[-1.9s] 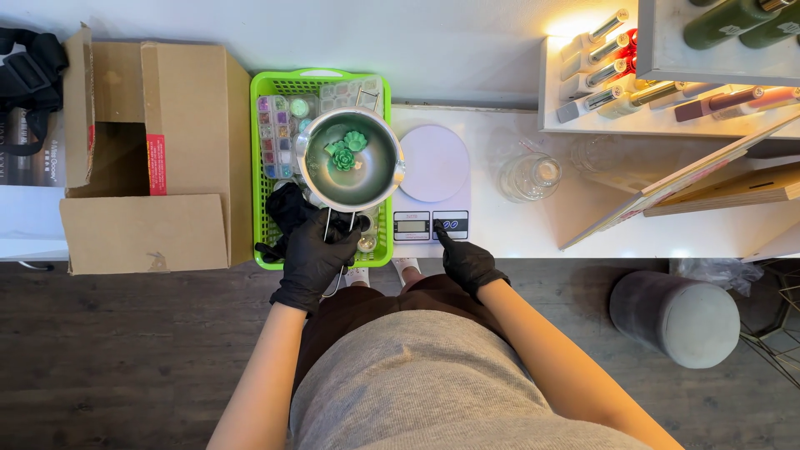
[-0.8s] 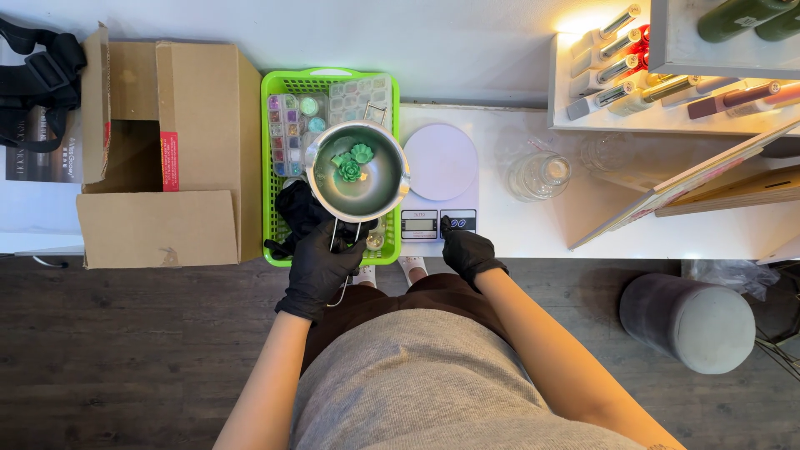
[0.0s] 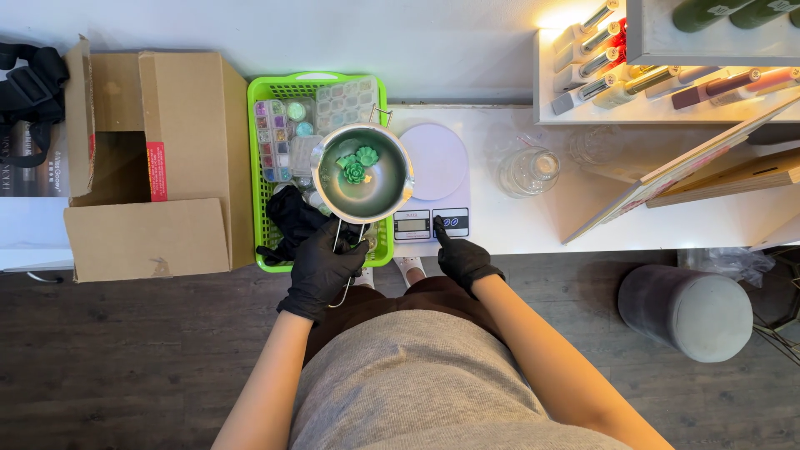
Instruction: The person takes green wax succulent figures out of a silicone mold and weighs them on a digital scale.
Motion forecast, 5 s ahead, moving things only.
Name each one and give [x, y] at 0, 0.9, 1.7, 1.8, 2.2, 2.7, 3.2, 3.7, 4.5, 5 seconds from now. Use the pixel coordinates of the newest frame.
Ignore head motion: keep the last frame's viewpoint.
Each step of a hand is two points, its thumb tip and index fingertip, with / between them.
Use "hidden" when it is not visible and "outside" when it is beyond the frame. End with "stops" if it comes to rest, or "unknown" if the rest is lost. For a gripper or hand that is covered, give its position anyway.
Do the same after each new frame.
small steel pot with green wax succulents: [362, 172] [346, 233] [360, 237] [360, 236] [383, 214] stops
white digital scale: [431, 186] [431, 186] [444, 188] [442, 183] [455, 173] [510, 189] [553, 200] [573, 173] [548, 173] [536, 184]
white plastic battery cover: hidden hidden hidden hidden hidden [539, 185] [539, 185] [539, 185] [519, 170] [514, 175]
left hand: [372, 245]/[365, 227] [328, 293]/[320, 270] [321, 282]/[305, 244] [322, 283]/[306, 243] [317, 265]/[308, 236] [437, 204]/[445, 185] [440, 207]/[458, 197] [455, 186]/[460, 165] [435, 181]/[442, 175] [431, 182]/[439, 180]
right hand: [445, 255]/[438, 215] [447, 266]/[437, 232] [448, 225]/[483, 221] [451, 222]/[465, 222] [479, 211]/[489, 212] [464, 282]/[484, 270] [554, 209]/[581, 150] [538, 240]/[538, 174] [527, 228]/[524, 193] [516, 228]/[505, 178]

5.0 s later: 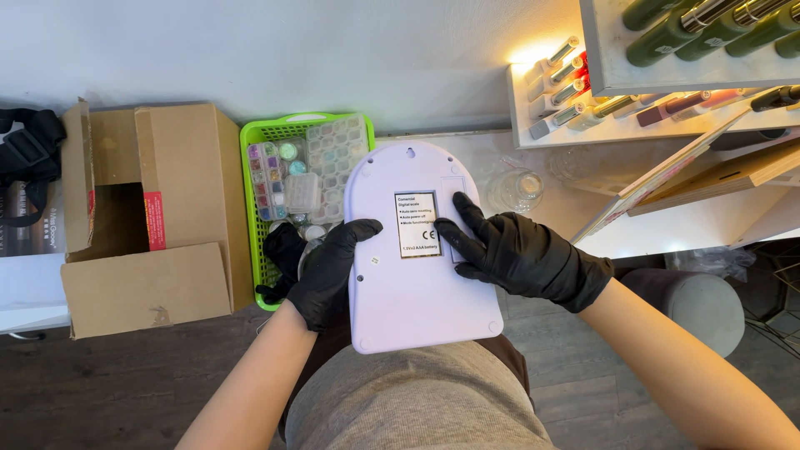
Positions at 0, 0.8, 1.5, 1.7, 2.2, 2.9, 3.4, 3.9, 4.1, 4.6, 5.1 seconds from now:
white digital scale: [421, 245] [423, 250] [428, 237] [424, 235] [422, 239] [425, 238] [439, 259] [436, 258] [433, 254] [430, 244] [433, 248]
white plastic battery cover: [454, 215] [461, 221] [465, 214] [464, 214] [459, 210] [465, 204] [555, 206] [508, 212] [507, 214] [512, 222] [502, 217]
left hand: [372, 227]/[386, 222] [377, 236]/[387, 228] [391, 229]/[398, 221] [385, 224]/[394, 213] [407, 236]/[402, 214] [409, 234]/[406, 218] [413, 256]/[420, 235] [413, 265]/[415, 240] [411, 263]/[409, 234] [403, 256]/[407, 232] [413, 264]/[411, 233]
right hand: [462, 268]/[442, 219] [462, 273]/[456, 215] [470, 262]/[468, 225] [472, 262]/[477, 218] [468, 250]/[476, 210] [494, 248]/[490, 214] [562, 202]/[555, 182] [470, 209]/[490, 189] [474, 212]/[490, 188] [469, 232]/[479, 190] [471, 192]/[478, 171]

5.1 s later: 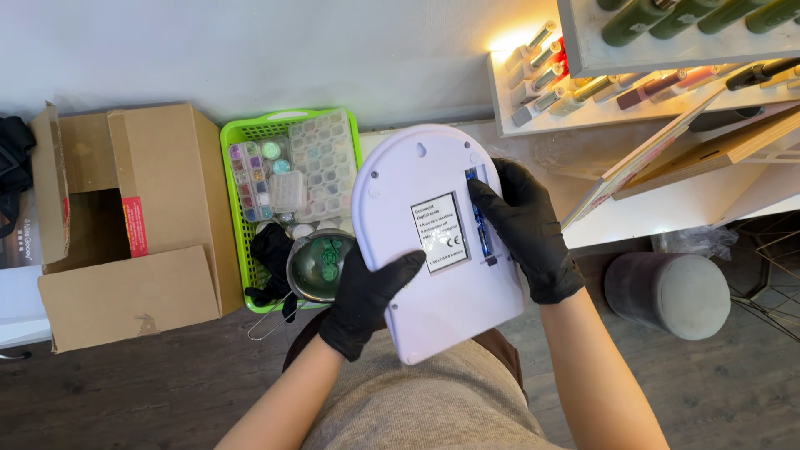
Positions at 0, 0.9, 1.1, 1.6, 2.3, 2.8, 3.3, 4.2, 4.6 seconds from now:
white digital scale: [436, 244] [422, 250] [430, 244] [438, 238] [459, 241] [472, 238] hidden [458, 250] [409, 235]
white plastic battery cover: [504, 211] [484, 199] [476, 197] [475, 195] [479, 206] [490, 205] [487, 218] hidden hidden
left hand: [419, 260]/[413, 230] [405, 252]/[408, 229] [401, 251]/[405, 226] [403, 249]/[408, 227] [405, 251]/[411, 232] [413, 252]/[418, 233] [411, 261]/[413, 236] [436, 253]/[418, 192] [407, 187]/[402, 166]
right hand: [472, 188]/[477, 168] [517, 251]/[514, 245] [504, 262]/[505, 252] [494, 263]/[489, 240] [498, 266]/[492, 243] [513, 253]/[520, 242] [489, 266]/[511, 219] [493, 208]/[478, 201] [526, 223]/[482, 218]

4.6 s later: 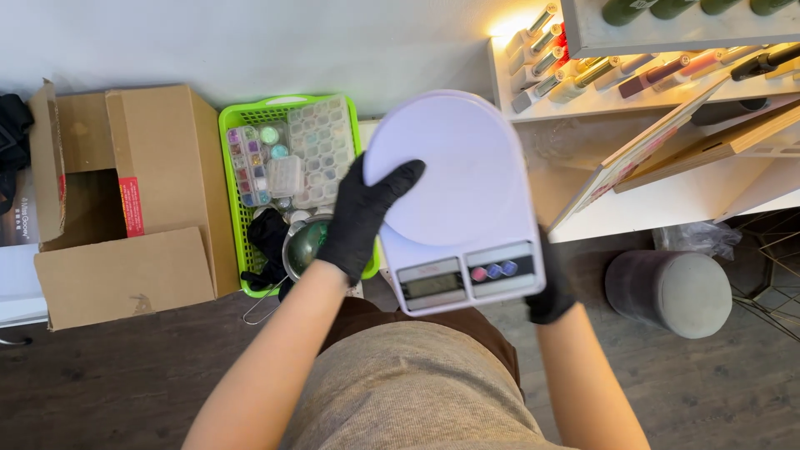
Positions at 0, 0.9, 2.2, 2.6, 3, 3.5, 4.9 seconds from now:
small steel pot with green wax succulents: [318, 250] [318, 250] [359, 246] [418, 195] [420, 195] [420, 195] [395, 192]
white digital scale: [452, 202] [433, 207] [429, 227] stops
left hand: [418, 174]/[412, 154] [296, 319]/[266, 294] [303, 317]/[293, 305] [361, 258]/[356, 249] [369, 259]/[365, 248] [364, 259]/[366, 246] [358, 275]/[325, 224]
right hand: [536, 211]/[491, 207] [457, 253]/[470, 228] [439, 255]/[472, 236] [439, 268]/[471, 247] [471, 268]/[476, 266] [468, 271]/[472, 252] [432, 280]/[454, 236]

